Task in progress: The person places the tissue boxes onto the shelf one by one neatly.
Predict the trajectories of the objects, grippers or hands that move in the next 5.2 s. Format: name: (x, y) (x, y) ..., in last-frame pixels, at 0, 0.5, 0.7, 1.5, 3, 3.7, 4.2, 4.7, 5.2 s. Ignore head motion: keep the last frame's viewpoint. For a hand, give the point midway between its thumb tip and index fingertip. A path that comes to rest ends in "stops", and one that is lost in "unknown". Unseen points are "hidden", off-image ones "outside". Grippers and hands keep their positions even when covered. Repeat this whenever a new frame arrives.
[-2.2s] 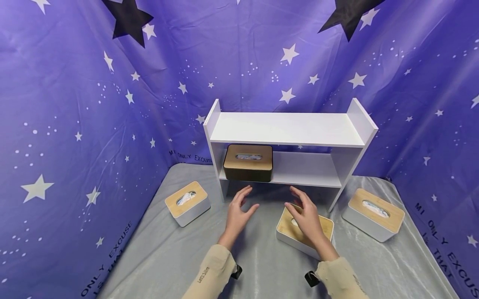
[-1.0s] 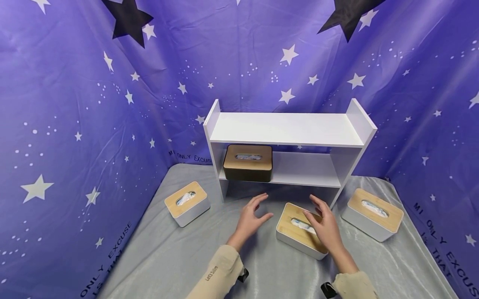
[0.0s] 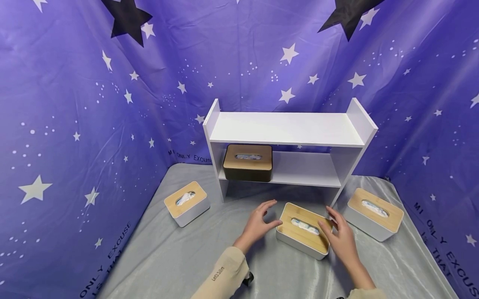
left hand: (284, 212) (285, 215) (286, 216) (289, 222) (288, 227) (288, 228) (287, 228) (287, 226) (288, 223)
right hand: (328, 216) (331, 220) (333, 223) (333, 229) (329, 242) (329, 243) (329, 242) (330, 240) (332, 236)

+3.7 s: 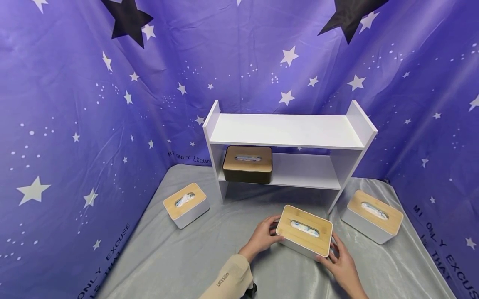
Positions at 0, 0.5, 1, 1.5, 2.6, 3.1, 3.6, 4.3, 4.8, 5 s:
white tissue box with bamboo lid: (304, 232) (303, 232) (303, 231) (305, 226) (307, 219) (308, 214) (309, 207) (310, 201) (308, 197) (308, 195)
left hand: (287, 230) (286, 230) (286, 228) (288, 225) (289, 217) (288, 213) (288, 206) (288, 201) (287, 197) (287, 195)
right hand: (329, 245) (329, 244) (330, 242) (332, 238) (335, 227) (337, 222) (338, 216) (341, 209) (339, 204) (339, 203)

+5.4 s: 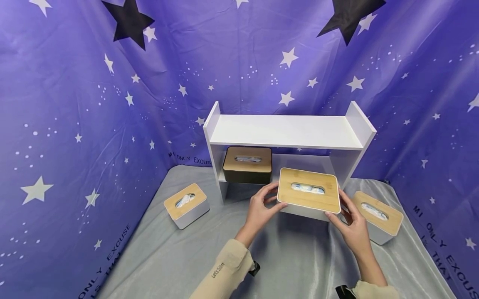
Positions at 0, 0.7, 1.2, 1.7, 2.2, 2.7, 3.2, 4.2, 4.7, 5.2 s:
white tissue box with bamboo lid: (308, 194) (308, 190) (308, 188) (308, 186) (308, 184) (308, 180) (308, 179) (307, 172) (307, 170) (307, 168)
right hand: (337, 201) (339, 199) (339, 198) (340, 198) (340, 196) (339, 195) (337, 195) (332, 193) (330, 191) (329, 189)

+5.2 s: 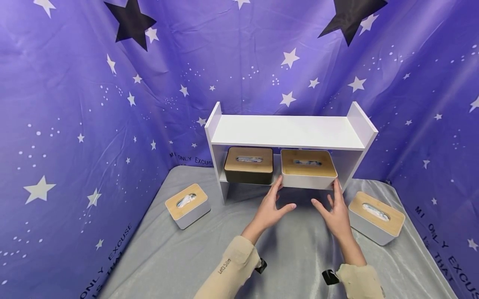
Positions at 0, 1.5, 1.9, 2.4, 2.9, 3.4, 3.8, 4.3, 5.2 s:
right hand: (330, 189) (329, 189) (329, 190) (330, 193) (334, 196) (335, 200) (338, 203) (347, 207) (388, 215)

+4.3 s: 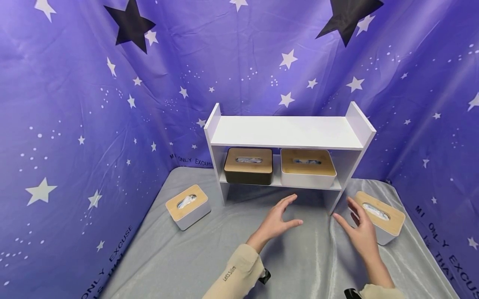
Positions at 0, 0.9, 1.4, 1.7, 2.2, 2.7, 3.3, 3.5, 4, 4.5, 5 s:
gray tissue box with wooden lid: (377, 217) (377, 217) (377, 217) (377, 217) (374, 217) (374, 217) (371, 224) (368, 226) (356, 234) (334, 233) (324, 232)
left hand: (304, 209) (303, 211) (304, 213) (303, 213) (304, 215) (303, 216) (305, 218) (306, 221) (310, 230) (309, 231) (305, 232)
right hand: (347, 207) (388, 215) (402, 222) (405, 225) (400, 222) (394, 221) (397, 227) (396, 230) (383, 236) (359, 235) (346, 233)

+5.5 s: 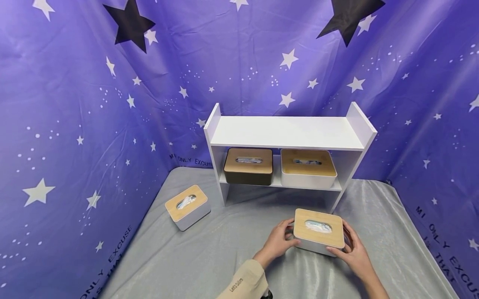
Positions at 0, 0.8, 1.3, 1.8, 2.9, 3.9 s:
gray tissue box with wooden lid: (318, 232) (313, 226) (312, 223) (312, 220) (312, 215) (311, 209)
left hand: (302, 232) (297, 226) (296, 222) (295, 219) (294, 213) (292, 209)
right hand: (340, 232) (335, 227) (334, 223) (335, 221) (335, 217) (335, 212)

